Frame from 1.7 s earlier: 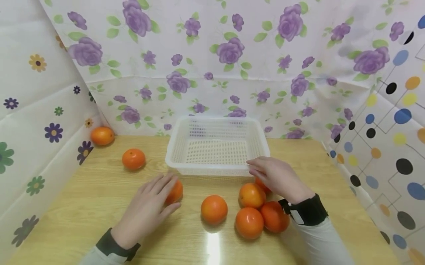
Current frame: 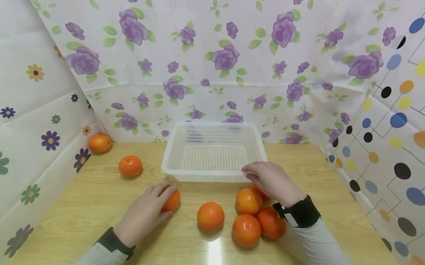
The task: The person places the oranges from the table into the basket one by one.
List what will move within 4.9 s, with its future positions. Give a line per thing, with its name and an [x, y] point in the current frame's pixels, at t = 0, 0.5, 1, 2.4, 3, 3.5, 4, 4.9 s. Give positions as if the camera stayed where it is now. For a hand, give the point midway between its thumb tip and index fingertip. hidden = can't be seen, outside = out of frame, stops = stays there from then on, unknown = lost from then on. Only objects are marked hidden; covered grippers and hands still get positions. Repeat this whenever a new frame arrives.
orange: [169, 199] [170, 198] [171, 185] [187, 151] [190, 157] [190, 161] [190, 164] [189, 166]
left hand: [174, 198] [175, 197] [176, 185] [190, 150] [193, 155] [194, 162] stops

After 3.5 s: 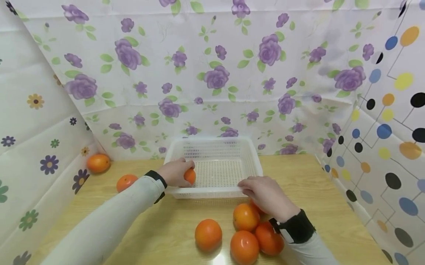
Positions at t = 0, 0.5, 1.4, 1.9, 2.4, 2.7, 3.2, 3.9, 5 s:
left hand: [191, 177] [191, 179] [192, 179] [193, 174] [186, 163] [184, 162] [173, 165] [154, 165] [138, 171]

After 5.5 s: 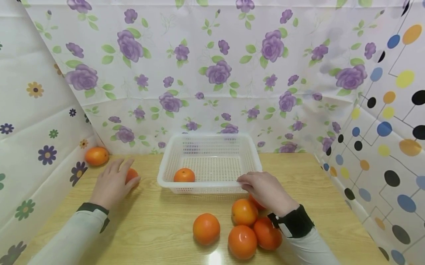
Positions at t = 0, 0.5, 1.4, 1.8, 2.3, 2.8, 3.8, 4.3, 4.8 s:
orange: [127, 179] [127, 179] [128, 178] [128, 178] [128, 178] [129, 177] [128, 177] [130, 171] [135, 165]

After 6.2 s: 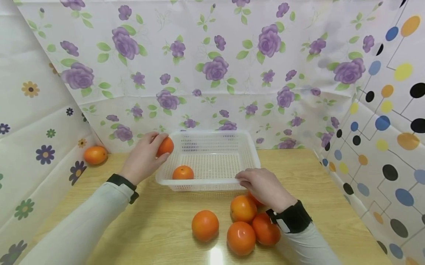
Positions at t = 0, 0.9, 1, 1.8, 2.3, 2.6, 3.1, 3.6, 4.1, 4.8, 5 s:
orange: [163, 146] [179, 148] [180, 148] [181, 151] [182, 153] [182, 155] [183, 156] [183, 158] [184, 158] [186, 161] [186, 161]
left hand: [167, 145] [184, 147] [185, 148] [187, 152] [188, 154] [188, 155] [189, 156] [189, 158] stops

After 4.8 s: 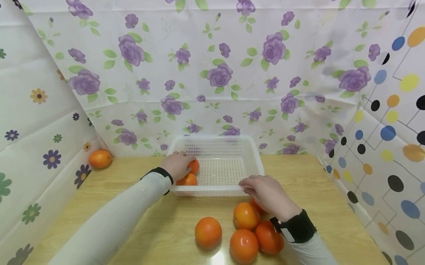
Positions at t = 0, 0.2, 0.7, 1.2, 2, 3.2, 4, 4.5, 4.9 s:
left hand: [192, 164] [191, 164] [190, 163] [188, 161] [172, 152] [137, 148] [123, 148] [119, 151] [118, 153]

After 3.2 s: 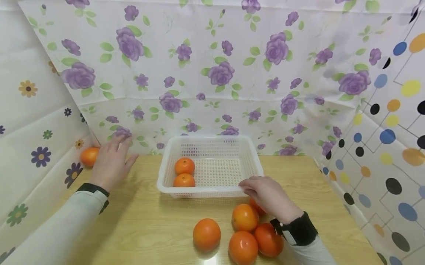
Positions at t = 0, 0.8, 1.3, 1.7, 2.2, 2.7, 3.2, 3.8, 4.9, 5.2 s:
left hand: [134, 146] [118, 147] [114, 150] [112, 152] [106, 152] [106, 152] [104, 154] [102, 157] stops

